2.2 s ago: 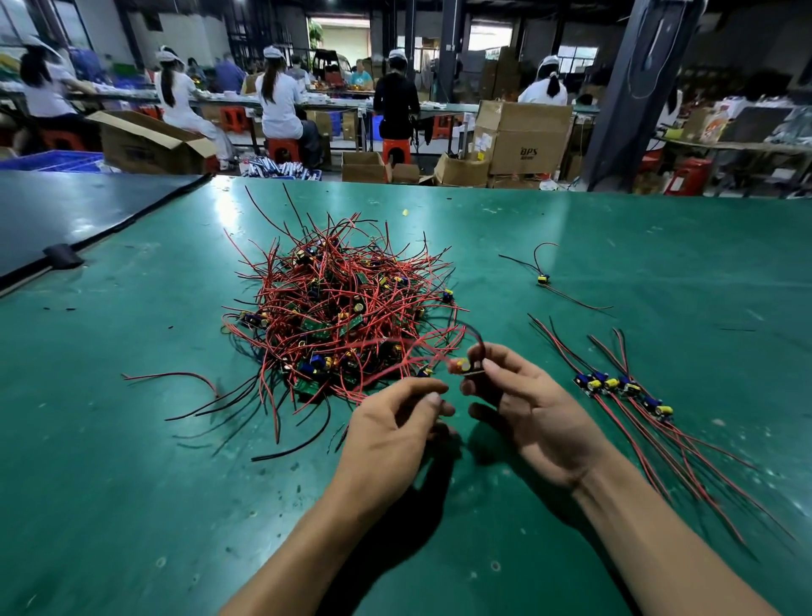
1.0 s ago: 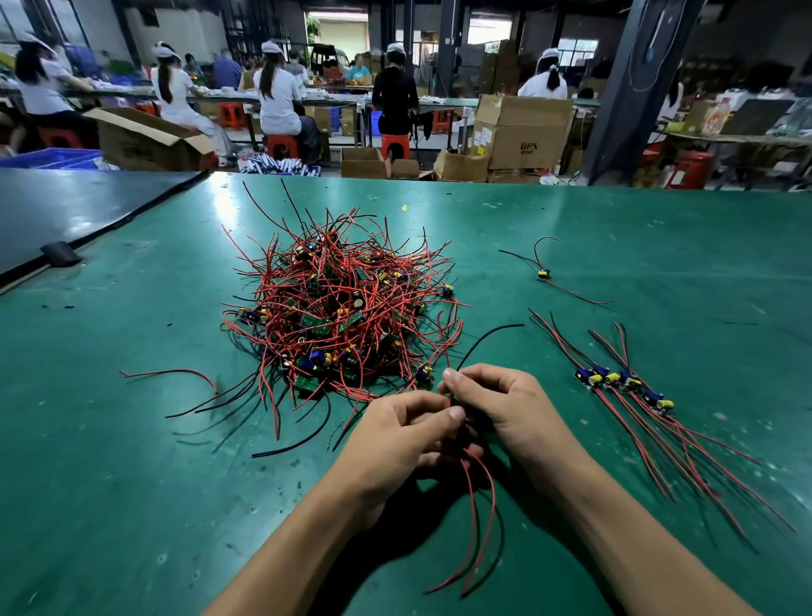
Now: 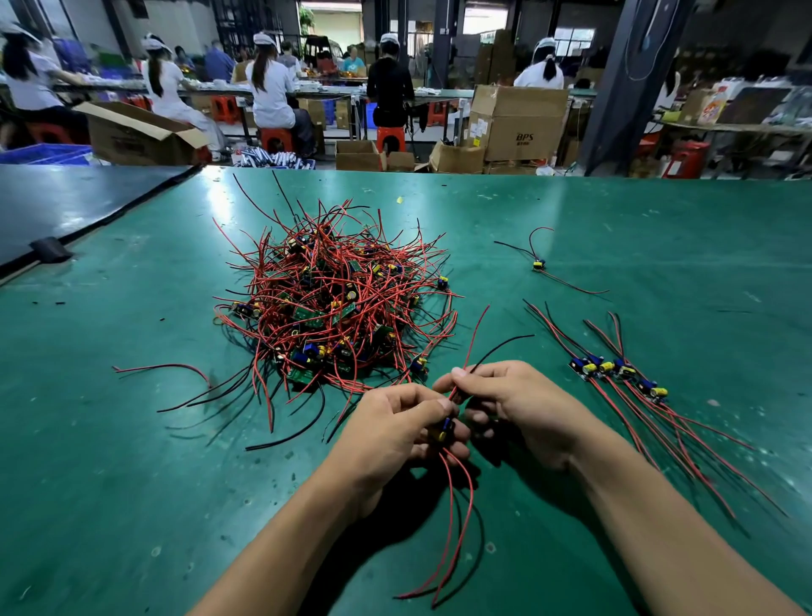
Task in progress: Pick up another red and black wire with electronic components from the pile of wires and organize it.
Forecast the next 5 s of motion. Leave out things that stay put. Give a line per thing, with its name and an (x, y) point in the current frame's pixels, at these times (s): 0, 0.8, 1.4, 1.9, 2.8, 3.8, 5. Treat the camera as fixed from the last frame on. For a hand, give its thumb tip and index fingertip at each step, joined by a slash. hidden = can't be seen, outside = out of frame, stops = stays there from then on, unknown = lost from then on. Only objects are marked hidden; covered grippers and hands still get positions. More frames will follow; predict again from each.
red and black wire with small circuit board: (443, 429) (435, 426) (433, 425) (439, 430) (436, 438) (431, 427) (431, 372)
left hand: (448, 406)/(453, 415) (436, 398)/(445, 407) (442, 395)/(446, 404) (447, 404)/(445, 410) (448, 411)/(447, 418) (441, 400)/(444, 407) (420, 360)/(460, 387)
right hand: (446, 371)/(436, 394) (425, 374)/(421, 401) (443, 354)/(457, 385) (465, 346)/(452, 364) (483, 327)/(479, 346) (503, 305)/(458, 353) (452, 350)/(442, 369)

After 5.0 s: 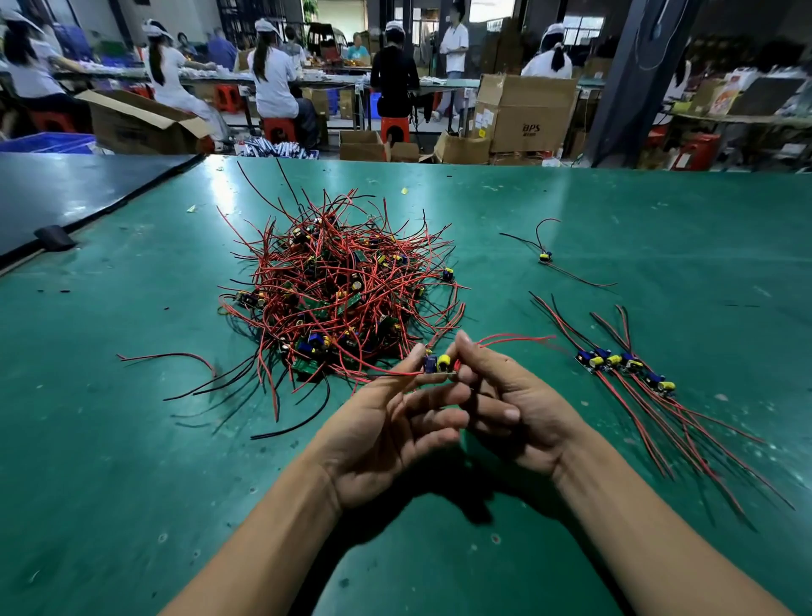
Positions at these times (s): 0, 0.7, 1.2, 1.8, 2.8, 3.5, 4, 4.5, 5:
red and black wire with small circuit board: (438, 363) (438, 396) (448, 398) (438, 407) (443, 421) (435, 421) stops
left hand: (426, 351)/(467, 379) (449, 402)/(433, 384) (449, 401)/(451, 383) (444, 386)/(447, 394) (458, 392)/(461, 406) (445, 394)/(453, 408) (450, 394)/(455, 407) (453, 402)/(457, 416) (453, 404)/(458, 417)
right hand: (459, 341)/(449, 360) (434, 373)/(438, 378) (444, 358)/(448, 369) (436, 361)/(451, 375) (494, 319)/(488, 342) (456, 352)/(444, 365) (485, 330)/(482, 340) (503, 326)/(522, 346) (520, 314)/(526, 339)

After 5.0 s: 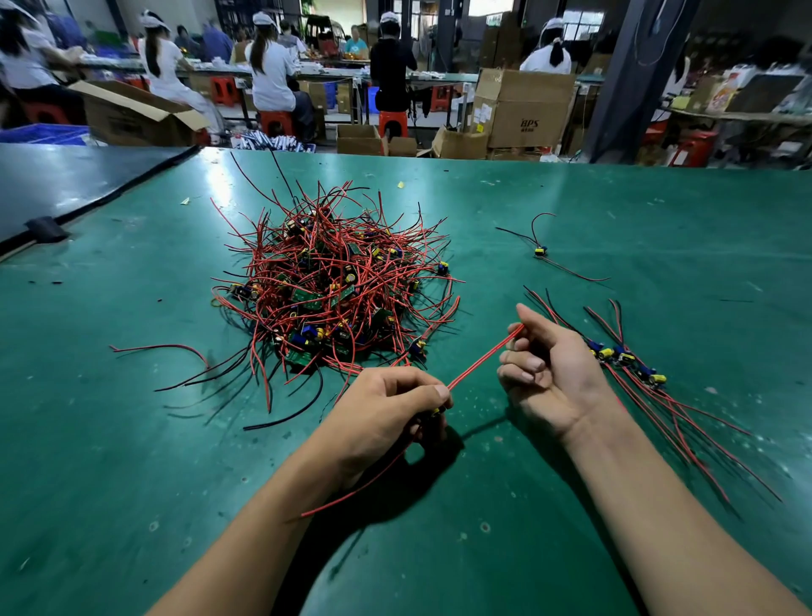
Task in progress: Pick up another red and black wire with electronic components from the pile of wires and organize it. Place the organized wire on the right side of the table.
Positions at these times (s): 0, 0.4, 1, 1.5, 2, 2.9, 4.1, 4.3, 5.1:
red and black wire with small circuit board: (429, 417) (427, 416) (418, 411) (425, 412) (424, 388) (541, 357) (604, 374) stops
red and black wire with small circuit board: (416, 348) (416, 348) (416, 348) (416, 348) (416, 348) (416, 348) (418, 382) (418, 381) (458, 371)
left hand: (445, 395)/(449, 407) (443, 392)/(447, 406) (428, 385)/(433, 399) (433, 389)/(438, 399) (422, 356)/(433, 374) (405, 364)/(407, 358) (428, 380)/(412, 363) (417, 371)/(408, 373) (449, 367)/(441, 379)
right hand: (513, 307)/(518, 331) (505, 311)/(525, 332) (500, 318)/(522, 340) (506, 319)/(521, 337) (527, 287)/(485, 324) (501, 347)/(507, 336) (507, 347)/(505, 344) (468, 354)/(462, 350) (436, 340)/(430, 358)

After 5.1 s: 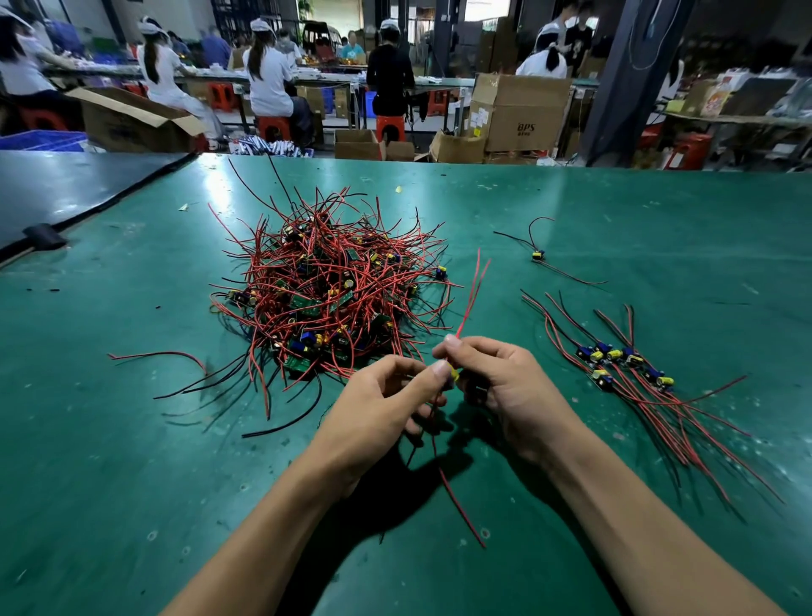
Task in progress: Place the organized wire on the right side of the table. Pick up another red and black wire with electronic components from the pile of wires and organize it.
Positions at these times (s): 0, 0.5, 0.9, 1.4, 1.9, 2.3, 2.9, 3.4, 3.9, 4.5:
red and black wire with small circuit board: (457, 376) (425, 404) (421, 408) (416, 414) (418, 419) (422, 421) (422, 375) (430, 332) (435, 389) (431, 422)
left hand: (447, 372)/(440, 384) (437, 380)/(446, 378) (432, 386)/(440, 391) (432, 389)/(435, 395) (433, 396)/(436, 405) (440, 399)/(443, 407) (415, 347)/(419, 352) (406, 351)/(411, 333) (437, 367)/(449, 382) (443, 406)/(435, 407)
right hand: (434, 346)/(429, 364) (439, 346)/(428, 362) (423, 367)/(422, 379) (458, 331)/(456, 342) (442, 350)/(442, 376) (486, 317)/(478, 341) (419, 379)/(417, 377) (448, 334)/(434, 341) (434, 373)/(441, 377) (419, 380)/(415, 386)

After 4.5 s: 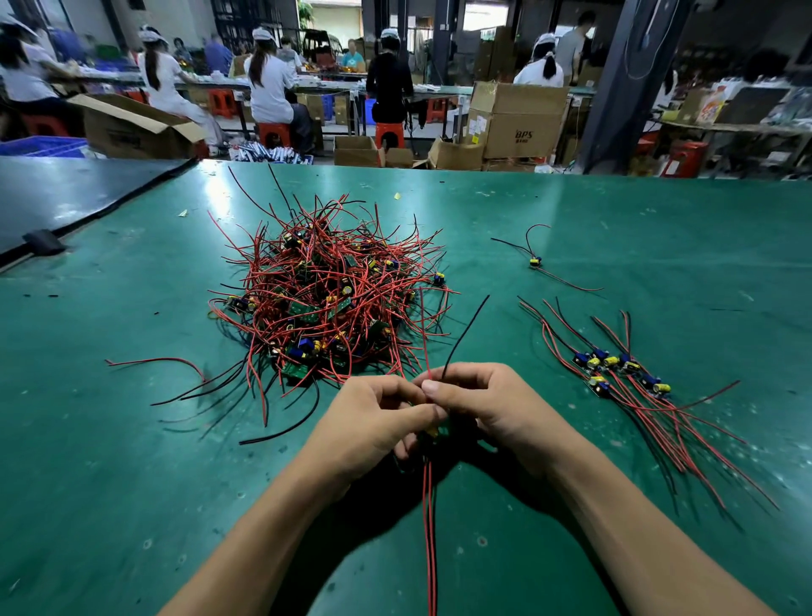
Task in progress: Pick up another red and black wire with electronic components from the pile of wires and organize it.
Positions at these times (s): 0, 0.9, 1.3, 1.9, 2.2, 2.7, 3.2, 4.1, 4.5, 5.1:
red and black wire with small circuit board: (429, 429) (413, 423) (408, 420) (415, 432) (409, 437) (415, 435) (415, 440) (512, 369) (556, 373) (574, 372)
left hand: (441, 413)/(433, 414) (427, 399)/(438, 402) (431, 399)/(441, 404) (436, 397)/(444, 402) (433, 404)/(436, 412) (440, 403)/(442, 408) (442, 411)/(443, 416) (401, 352)/(429, 369) (404, 373)/(411, 379) (405, 382)/(407, 389)
right hand: (417, 387)/(413, 393) (419, 381)/(415, 391) (442, 346)/(439, 369) (431, 357)/(429, 375) (425, 374)/(432, 398) (462, 332)/(461, 355) (481, 324)/(471, 352) (496, 364)/(499, 354) (473, 371)/(477, 360) (418, 370)/(419, 366)

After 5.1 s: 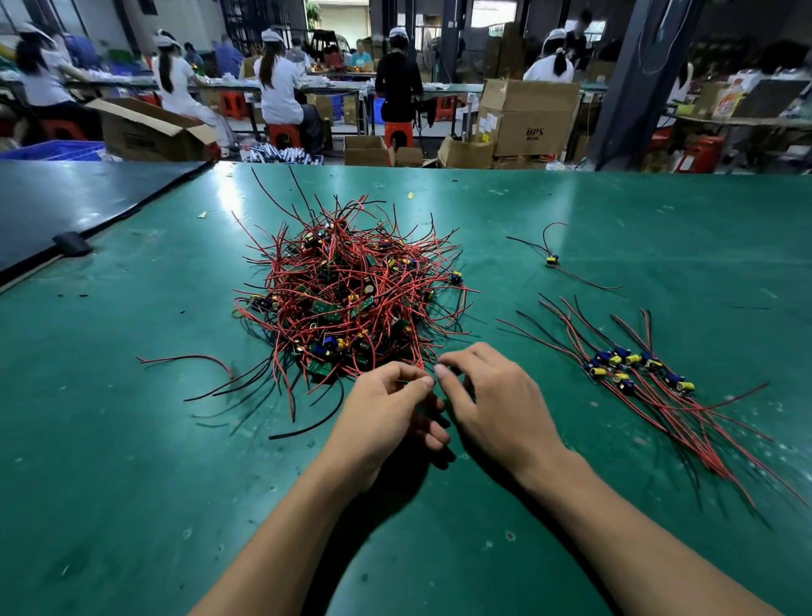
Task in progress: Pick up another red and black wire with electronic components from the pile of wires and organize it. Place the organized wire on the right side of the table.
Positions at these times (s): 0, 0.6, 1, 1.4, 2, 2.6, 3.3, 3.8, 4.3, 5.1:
red and black wire with small circuit board: (401, 330) (403, 329) (454, 328) (490, 300) (452, 271) (465, 397) (453, 395) (465, 404) (463, 422) (454, 431)
left hand: (429, 379)/(431, 386) (418, 379)/(427, 384) (427, 380)/(430, 387) (424, 377)/(433, 382) (427, 367)/(424, 344) (454, 395)/(443, 382) (447, 396)/(437, 381) (458, 418)/(453, 389) (464, 395)/(465, 398) (468, 402)/(472, 416)
right hand: (441, 367)/(442, 364) (398, 310)/(408, 329) (459, 312)/(457, 315) (498, 302)/(485, 300) (467, 286)/(450, 266) (454, 376)/(448, 368) (449, 389)/(443, 378) (462, 370)/(459, 372) (456, 378)/(459, 381) (481, 348)/(480, 368)

